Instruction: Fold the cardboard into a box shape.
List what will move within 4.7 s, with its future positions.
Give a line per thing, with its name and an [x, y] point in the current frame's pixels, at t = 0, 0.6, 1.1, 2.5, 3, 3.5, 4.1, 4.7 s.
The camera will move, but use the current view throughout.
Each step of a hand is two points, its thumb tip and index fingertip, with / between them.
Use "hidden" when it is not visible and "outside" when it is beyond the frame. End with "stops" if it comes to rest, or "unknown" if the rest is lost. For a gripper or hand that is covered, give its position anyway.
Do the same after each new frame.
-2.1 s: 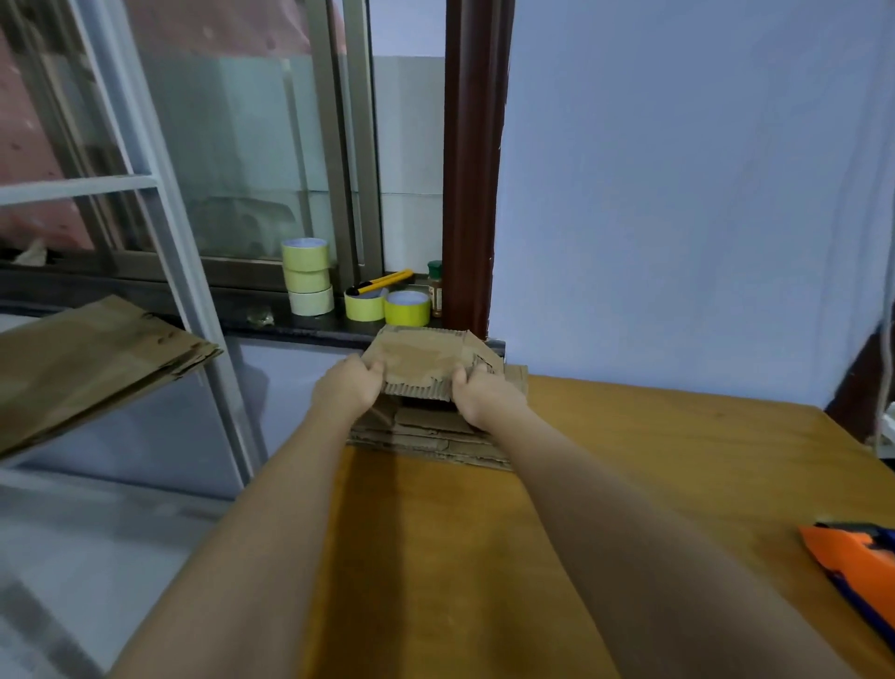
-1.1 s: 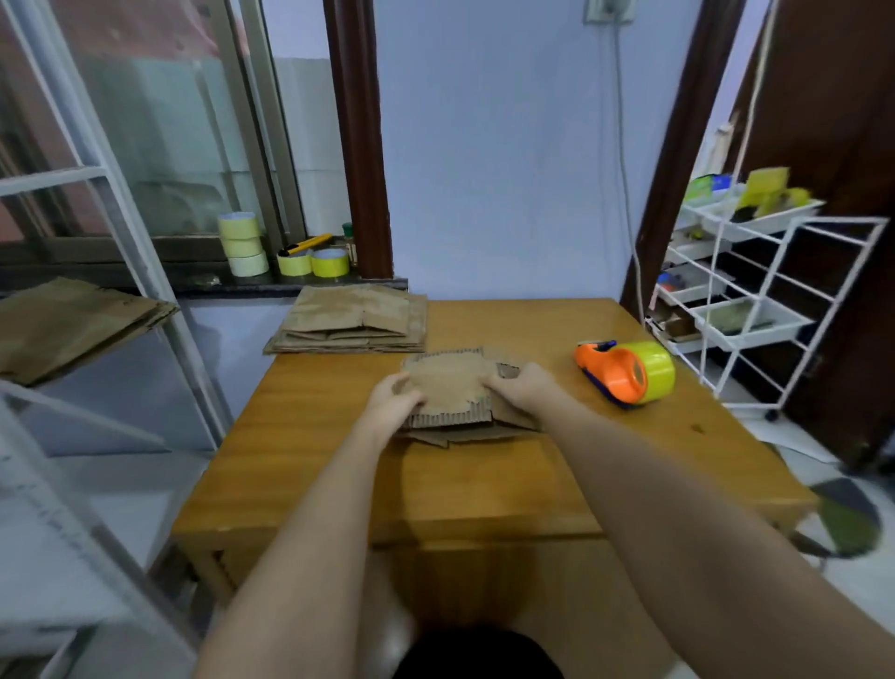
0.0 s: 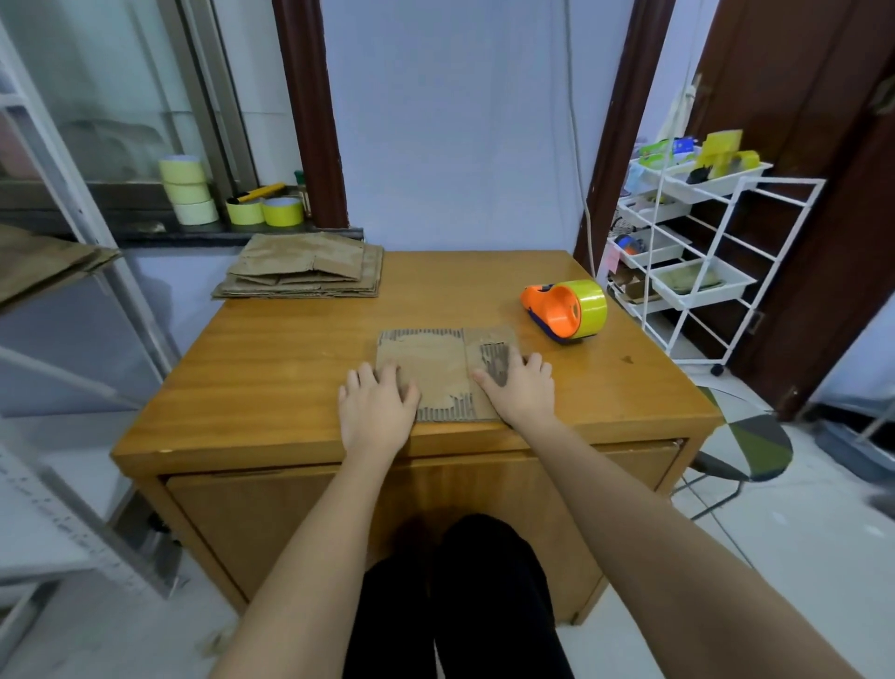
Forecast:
small brown cardboard box: [445, 374] [442, 362] [438, 349] [439, 318] stops
left hand: [407, 375]/[389, 358] [391, 359]/[370, 339] [380, 322]/[401, 319] [389, 350]/[379, 313] [387, 370]/[379, 322] [402, 375]/[389, 333] [382, 267]/[376, 243] [398, 311]/[388, 243]
right hand: [476, 365]/[513, 343] [466, 359]/[512, 341] [485, 336]/[477, 344] [494, 336]/[484, 318] [489, 359]/[491, 325] [503, 351]/[491, 332] [486, 260]/[494, 245] [476, 307]/[493, 257]

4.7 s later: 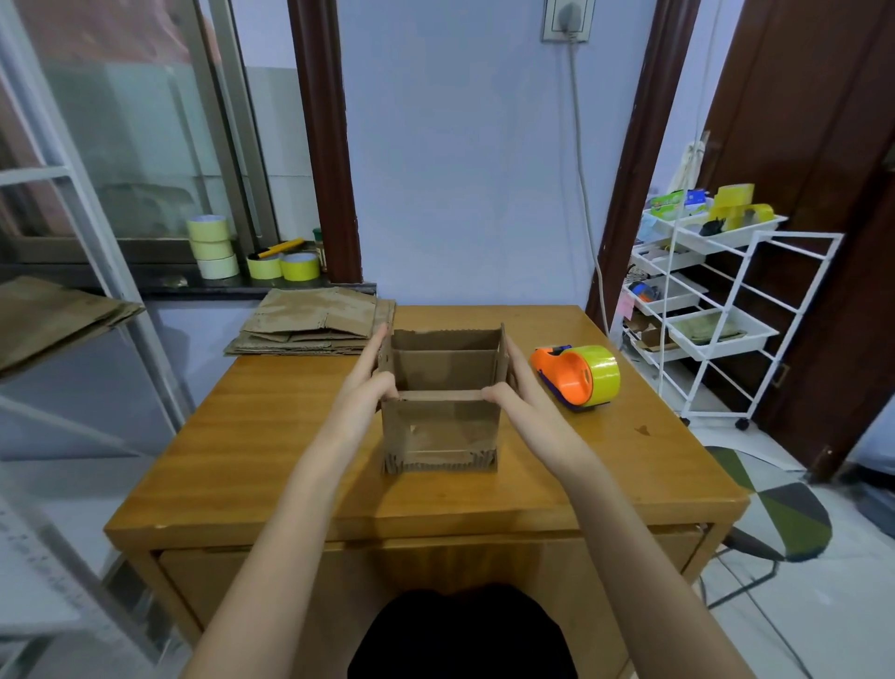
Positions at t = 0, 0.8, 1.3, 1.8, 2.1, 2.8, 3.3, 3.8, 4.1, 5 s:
small brown cardboard box: [443, 402] [444, 399] [450, 398] [451, 404] [448, 401] [436, 406] [439, 412] [440, 418] [441, 422] [449, 401]
left hand: [402, 388]/[394, 318] [401, 377]/[385, 322] [417, 378]/[421, 340] [415, 383]/[422, 357] [412, 378]/[423, 346] [402, 379]/[394, 359] [404, 390]/[384, 362] [407, 383]/[405, 365] [402, 374]/[396, 369] [414, 408]/[396, 360]
right hand: [481, 385]/[500, 331] [468, 342]/[459, 326] [465, 345]/[460, 322] [496, 359]/[478, 344] [503, 375]/[476, 361] [475, 389]/[471, 376] [477, 391]/[496, 343] [476, 368]/[480, 382] [473, 380]/[481, 382] [486, 415]/[498, 375]

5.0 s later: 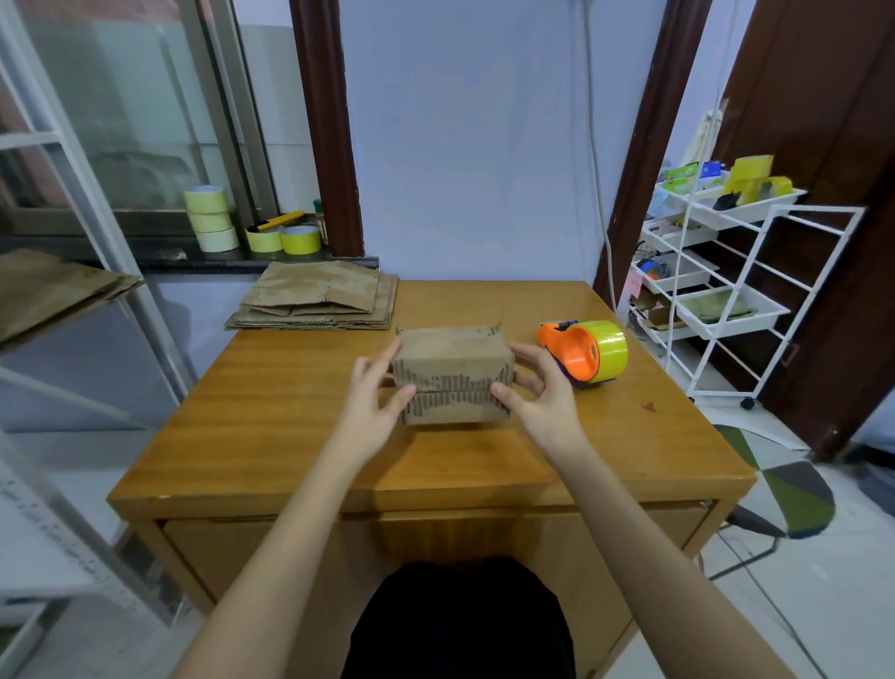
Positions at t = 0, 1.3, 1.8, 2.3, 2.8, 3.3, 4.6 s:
small brown cardboard box: [452, 375] [454, 396] [450, 396] [451, 398] [458, 397] stops
left hand: [416, 381]/[398, 332] [429, 393]/[409, 386] [385, 358]/[379, 360] [390, 345]/[396, 323] [414, 378]/[415, 350] [422, 373]/[419, 308] [439, 368]/[440, 346]
right hand: [490, 389]/[503, 348] [485, 403]/[504, 393] [493, 353]/[501, 371] [493, 374]/[490, 378] [498, 400]/[497, 372] [493, 411]/[505, 352] [474, 424]/[478, 371]

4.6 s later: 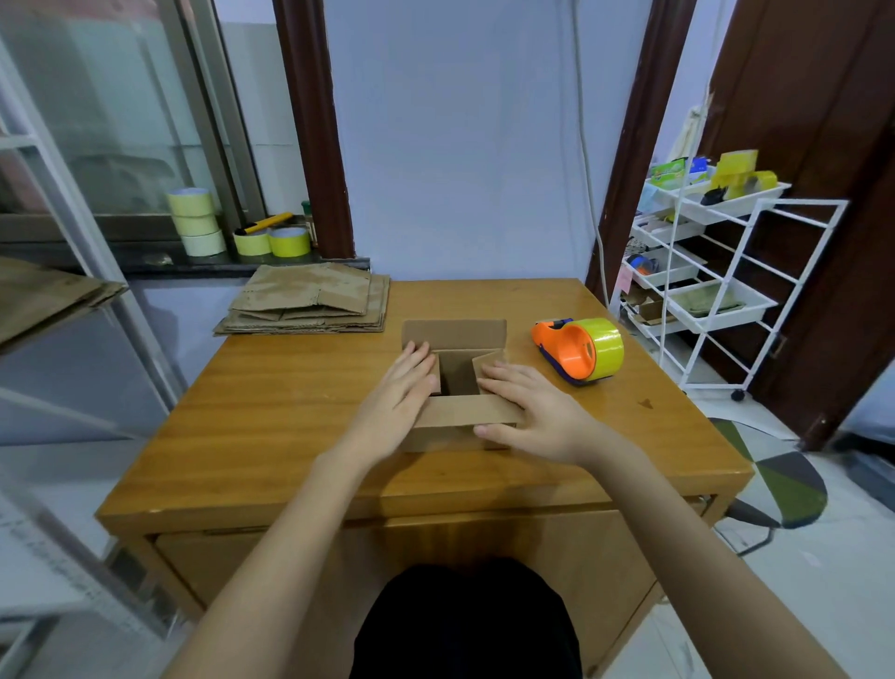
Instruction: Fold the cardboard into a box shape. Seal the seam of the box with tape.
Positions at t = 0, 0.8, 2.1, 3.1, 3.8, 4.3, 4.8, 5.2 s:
small brown cardboard box: [456, 395] [457, 396] [480, 392] [489, 388] [485, 391] [480, 391] [472, 395] [472, 395]
orange and blue tape dispenser: [579, 350] [579, 350] [580, 347] [570, 340] [529, 267] [513, 300] [504, 309] [505, 310]
left hand: [435, 371]/[436, 349] [419, 365]/[423, 350] [438, 369]/[444, 360] [451, 351]/[455, 359] [457, 356]/[468, 354] [451, 363]/[460, 354] [428, 320]/[440, 311] [435, 315]/[448, 322]
right hand: [473, 428]/[475, 373] [488, 378]/[483, 363] [585, 372]/[617, 331] [577, 370]/[580, 361] [577, 202]/[575, 188] [553, 265]/[569, 282] [527, 285]/[570, 293] [531, 286]/[573, 297]

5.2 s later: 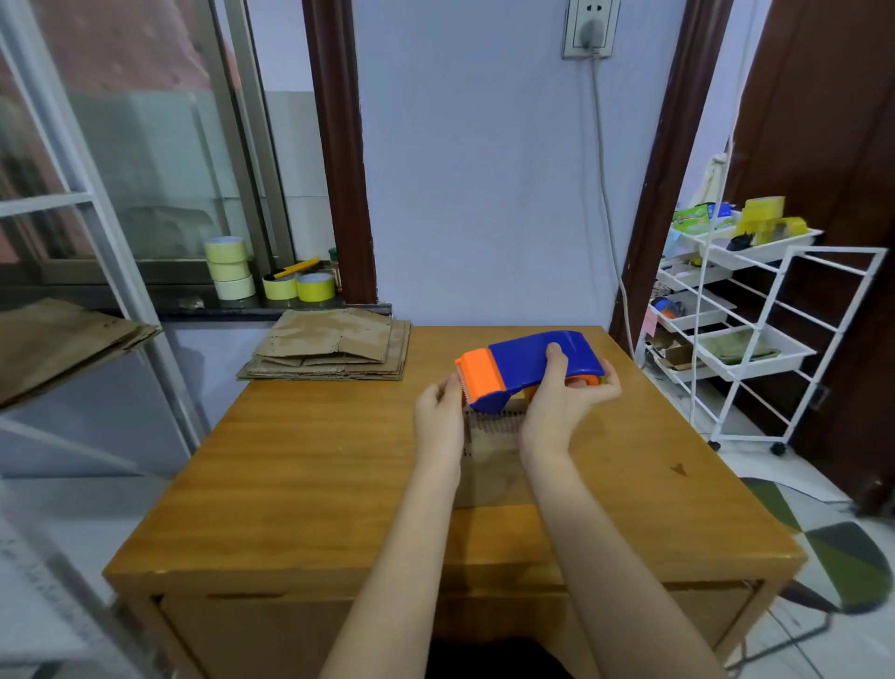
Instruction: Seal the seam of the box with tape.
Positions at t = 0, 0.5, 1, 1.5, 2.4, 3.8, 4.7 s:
orange and blue tape dispenser: [526, 368] [515, 368] [514, 369] [506, 375] [503, 372] [516, 377] [538, 367]
left hand: [454, 373]/[468, 379] [453, 382]/[460, 384] [444, 374]/[448, 383] [430, 386]/[435, 395] [424, 378]/[428, 386] [414, 404]/[418, 411] [446, 377]/[452, 388]
right hand: [553, 346]/[597, 358] [539, 342]/[589, 333] [514, 346]/[576, 339] [515, 350]/[560, 343] [492, 356]/[553, 337] [512, 357]/[560, 346] [547, 345]/[591, 339]

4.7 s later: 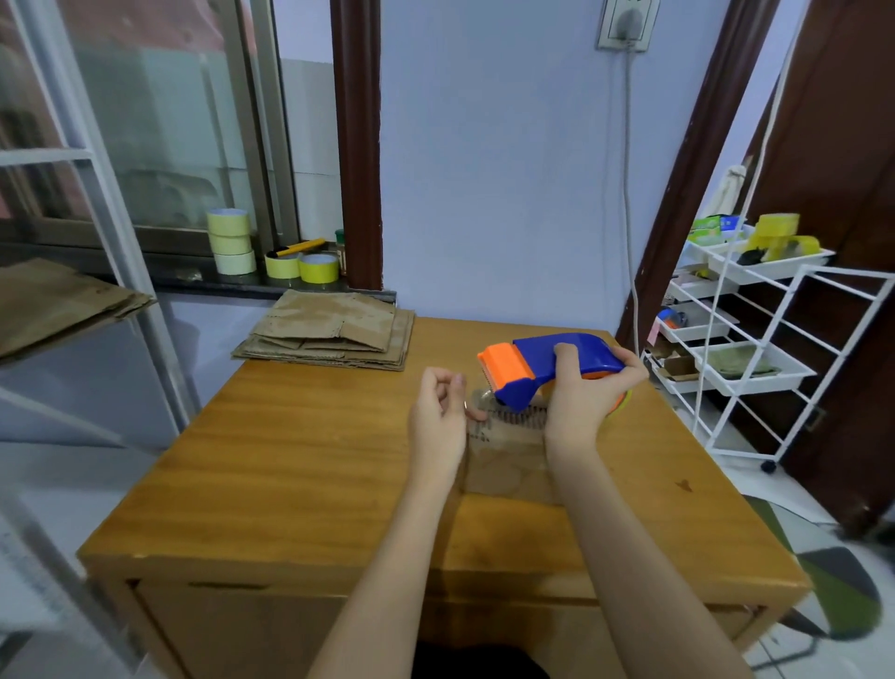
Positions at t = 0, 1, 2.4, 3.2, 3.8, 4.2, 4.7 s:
small brown cardboard box: [515, 449] [515, 449] [515, 449] [510, 459] [517, 462] [488, 467] [439, 477]
orange and blue tape dispenser: [551, 370] [551, 381] [541, 377] [546, 383] [546, 382] [524, 383] [486, 383]
left hand: [453, 373]/[460, 385] [442, 379]/[444, 389] [454, 403]/[454, 416] [465, 387]/[465, 383] [475, 394]/[470, 385] [461, 422]/[443, 397] [425, 433]/[418, 421]
right hand: [562, 347]/[609, 345] [525, 363]/[583, 342] [512, 362]/[553, 335] [526, 366]/[569, 345] [526, 367]/[569, 345] [506, 365]/[548, 344] [467, 369]/[510, 344]

